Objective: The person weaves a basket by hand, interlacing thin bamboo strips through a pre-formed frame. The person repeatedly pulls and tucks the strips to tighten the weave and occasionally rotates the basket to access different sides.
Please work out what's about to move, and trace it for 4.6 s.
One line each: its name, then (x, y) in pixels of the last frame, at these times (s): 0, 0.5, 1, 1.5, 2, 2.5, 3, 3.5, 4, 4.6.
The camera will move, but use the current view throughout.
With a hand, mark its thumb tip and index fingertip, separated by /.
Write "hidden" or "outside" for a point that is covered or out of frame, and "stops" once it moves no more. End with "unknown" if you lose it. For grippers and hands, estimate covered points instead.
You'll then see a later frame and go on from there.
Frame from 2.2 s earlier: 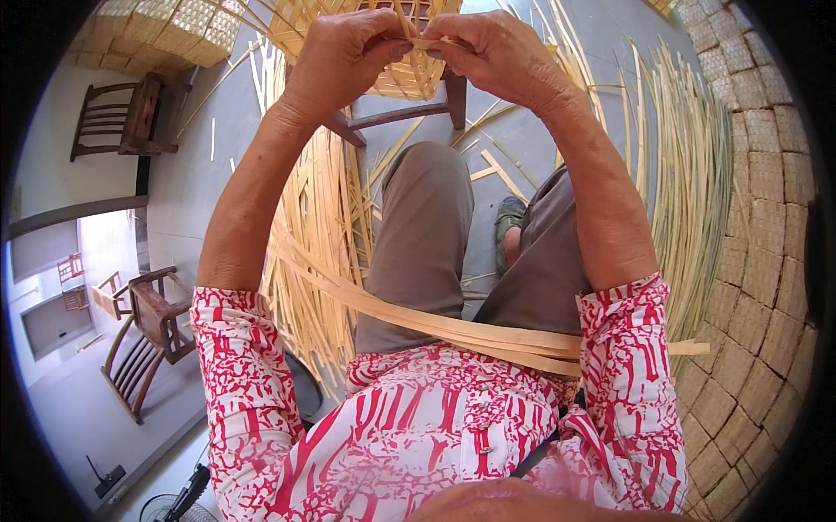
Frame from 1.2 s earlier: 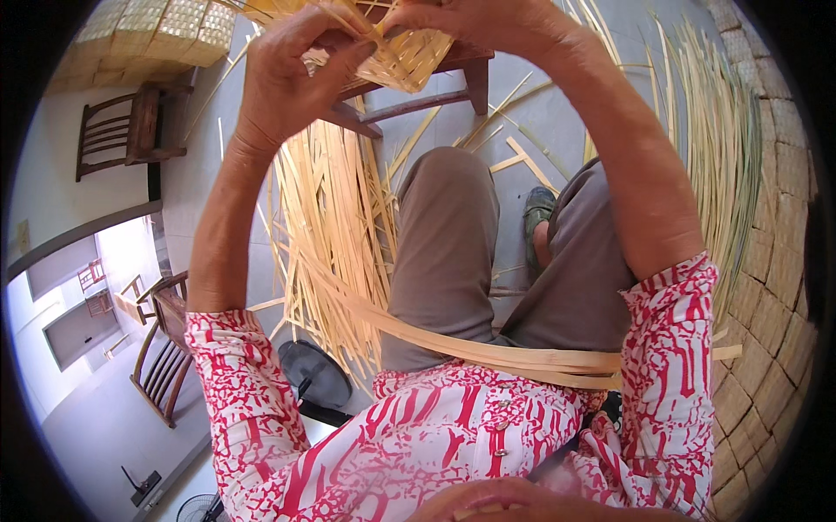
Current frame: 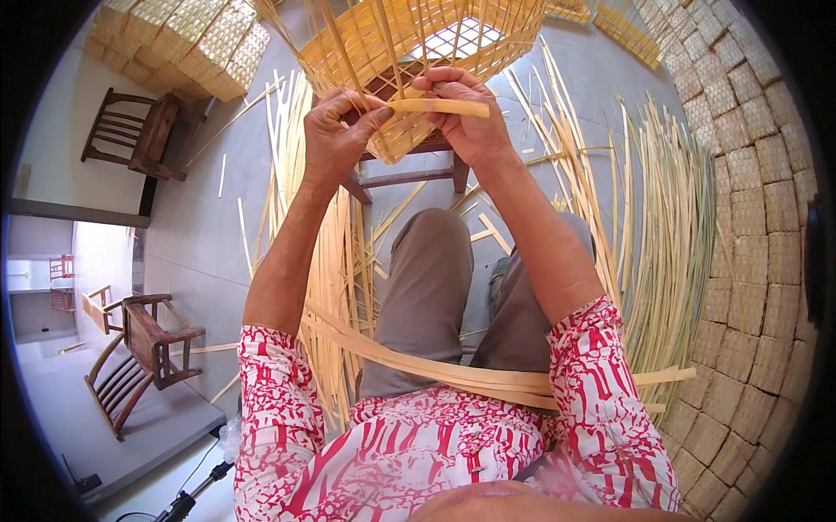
unfinished woven bamboo basket: (418, 50) (410, 43) (400, 46) (409, 55) (410, 86) (378, 101) (386, 94) (375, 91) (377, 92) (379, 97)
flat bamboo strip: (438, 106) (421, 111) (391, 89) (426, 74) (415, 77) hidden hidden hidden hidden hidden
left hand: (385, 113)/(379, 108) (383, 107)/(378, 103) (378, 97)/(377, 95) (382, 96)/(381, 94) (373, 94)/(372, 92) (294, 109)/(282, 96) (334, 86)/(333, 75) (351, 103)/(339, 86) (361, 126)/(362, 122) (367, 114)/(364, 113)
right hand: (439, 81)/(430, 73) (417, 80)/(412, 86) (418, 81)/(423, 74) (480, 44)/(471, 46) (456, 67)/(454, 56) (461, 71)/(460, 55) (459, 74)/(455, 56) (418, 78)/(426, 77) stops

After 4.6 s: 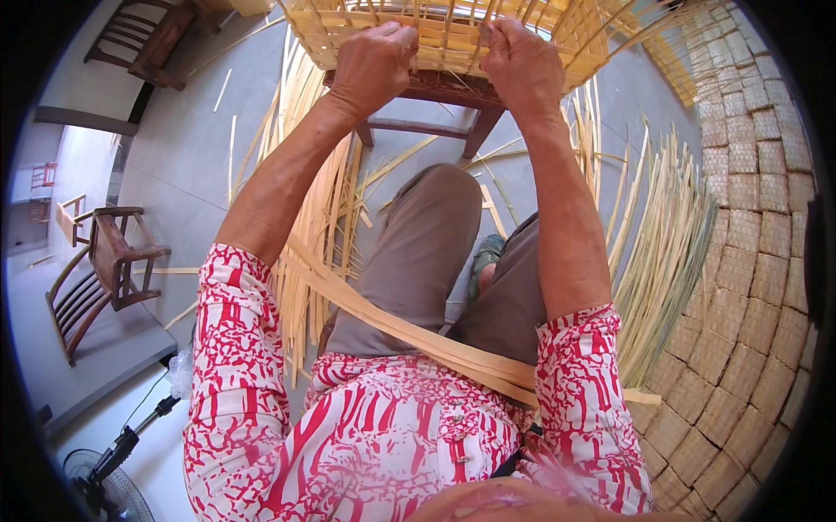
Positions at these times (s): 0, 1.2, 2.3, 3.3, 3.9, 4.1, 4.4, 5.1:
unfinished woven bamboo basket: (444, 29) (441, 33) (460, 37) stops
long flat bamboo strip: hidden hidden (370, 262) (441, 226) (448, 211) (372, 255) (329, 150) (575, 155)
small bunch of bamboo strips: (444, 350) (444, 350) (407, 310) (405, 296) (418, 279) (475, 336) stops
left hand: (412, 47)/(410, 46) (401, 127)/(402, 122) (345, 248)/(340, 242) (342, 189)/(330, 180) (354, 262)/(349, 254) (386, 290)/(369, 282) (480, 272)/(463, 249) (381, 124)/(381, 112)
right hand: (486, 26)/(489, 31) (488, 24)/(490, 28) (422, 304)/(426, 318) (569, 309)/(566, 312) (564, 310)/(557, 305) (568, 322)/(560, 315) (568, 311)/(570, 287) (646, 181)/(648, 183)

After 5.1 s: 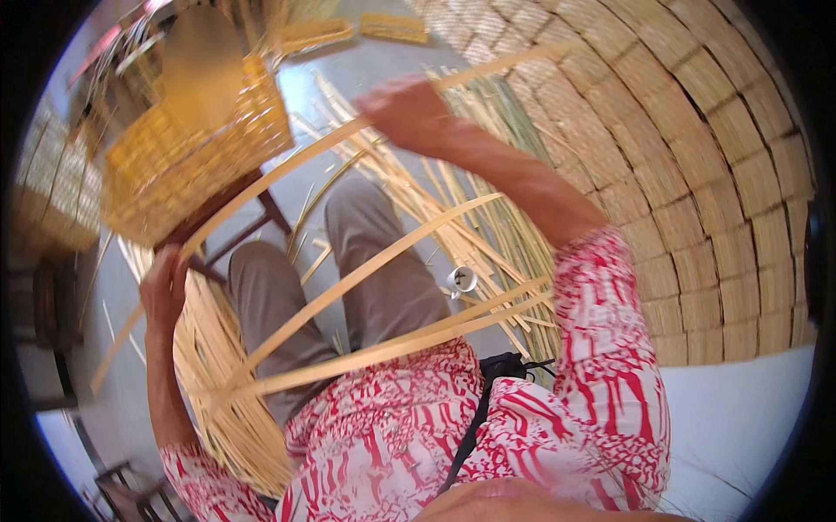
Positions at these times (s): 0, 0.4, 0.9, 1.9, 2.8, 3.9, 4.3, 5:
unfinished woven bamboo basket: (196, 157) (196, 157) (196, 157) (198, 140) (206, 142) (154, 149) stops
long flat bamboo strip: (307, 154) (290, 157) (278, 202) (488, 104) (414, 80) (300, 70) (280, 76) (292, 84)
left hand: (183, 258)/(178, 249) (181, 294)/(178, 299) (219, 254)/(214, 249) (221, 48)/(198, 33) (291, 34)/(284, 29) (53, 152)/(51, 145) outside (400, 480)/(414, 451)
right hand: (374, 113)/(377, 113) (300, 143)/(303, 141) (368, 150)/(376, 145) (514, 58)/(504, 51) (512, 75)/(506, 75) (355, 62)/(352, 64) (356, 57)/(354, 57) (354, 67)/(354, 66)

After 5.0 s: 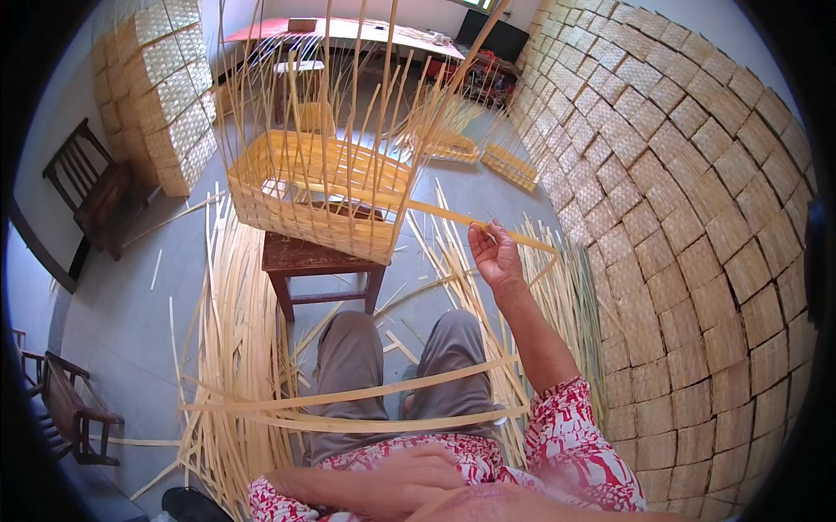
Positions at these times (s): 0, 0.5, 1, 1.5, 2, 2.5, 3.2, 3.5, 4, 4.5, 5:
unfinished woven bamboo basket: (320, 193) (320, 193) (320, 193) (320, 193) (330, 202) (346, 218) (340, 223) (326, 223) (333, 228) (350, 249) (349, 227)
long flat bamboo strip: (444, 214) (432, 219) (427, 221) (426, 214) (433, 207) (437, 229) (487, 253) (484, 262) (489, 250) (502, 248) (506, 227)
left hand: (448, 503)/(458, 491) outside outside/(261, 515) outside (293, 192)/(292, 174) (303, 209)/(302, 208) (335, 246)/(336, 239) (381, 230)/(386, 217) (372, 242)/(373, 235) (375, 263)/(372, 257) (370, 246)/(367, 235)
right hand: (492, 224)/(491, 221) (483, 228)/(480, 227) (482, 225)/(479, 228) (492, 228)/(487, 226) (496, 227)/(492, 225) (495, 241)/(490, 242) (408, 230)/(411, 226) (400, 231)/(402, 229) (396, 240)/(395, 239) (393, 253)/(402, 248) (389, 236)/(391, 234)

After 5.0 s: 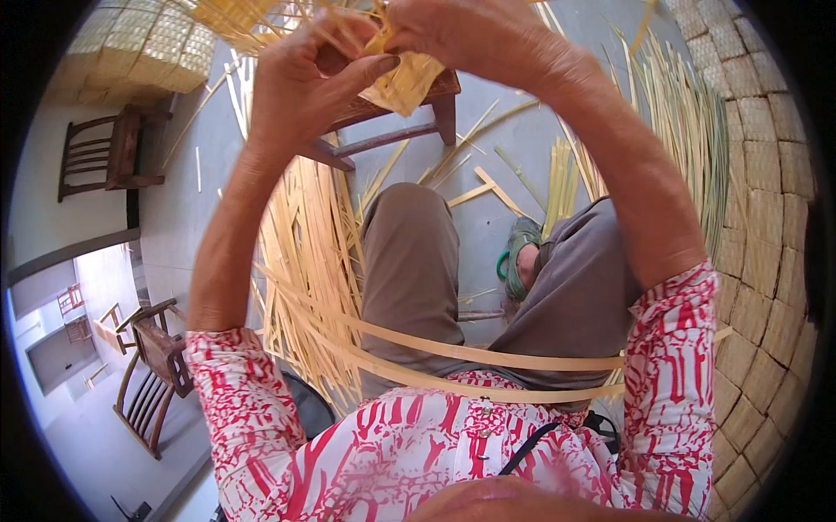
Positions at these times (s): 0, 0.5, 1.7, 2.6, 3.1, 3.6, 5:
unfinished woven bamboo basket: (359, 39) (338, 8) outside outside (355, 8) (350, 53) (348, 63)
long flat bamboo strip: (647, 20) outside (556, 112) outside outside (438, 21) (393, 46)
left hand: (382, 58)/(373, 41) (342, 53)/(338, 52) (350, 34)/(344, 34) (346, 22)/(342, 29) (321, 43)/(319, 47) (285, 69)/(286, 67) (297, 31)/(301, 30)
right hand: (416, 33)/(423, 30) outside outside outside outside (446, 21)/(456, 21) (407, 43)/(405, 44)

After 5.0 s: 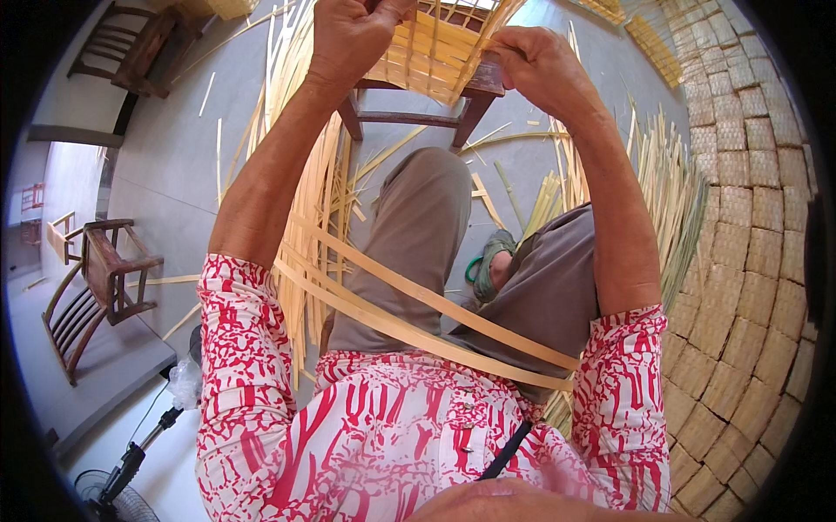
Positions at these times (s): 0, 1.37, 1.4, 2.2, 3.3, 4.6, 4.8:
unfinished woven bamboo basket: (431, 42) (420, 12) (420, 12) (447, 14) (440, 46) (425, 37) (432, 4)
long flat bamboo strip: (481, 47) (475, 43) (475, 43) (489, 36) (593, 109) (426, 54) (446, 26)
left hand: outside (478, 46)/(422, 10) (479, 45)/(424, 9) (439, 27)/(438, 16) (454, 50)/(463, 44) (413, 64)/(411, 49) (392, 38)/(387, 38)
right hand: (495, 50)/(490, 50) (490, 41)/(486, 51) (490, 40)/(486, 50) (498, 44)/(498, 49) (485, 68)/(489, 62) (447, 51)/(467, 50) (476, 15)/(477, 0)

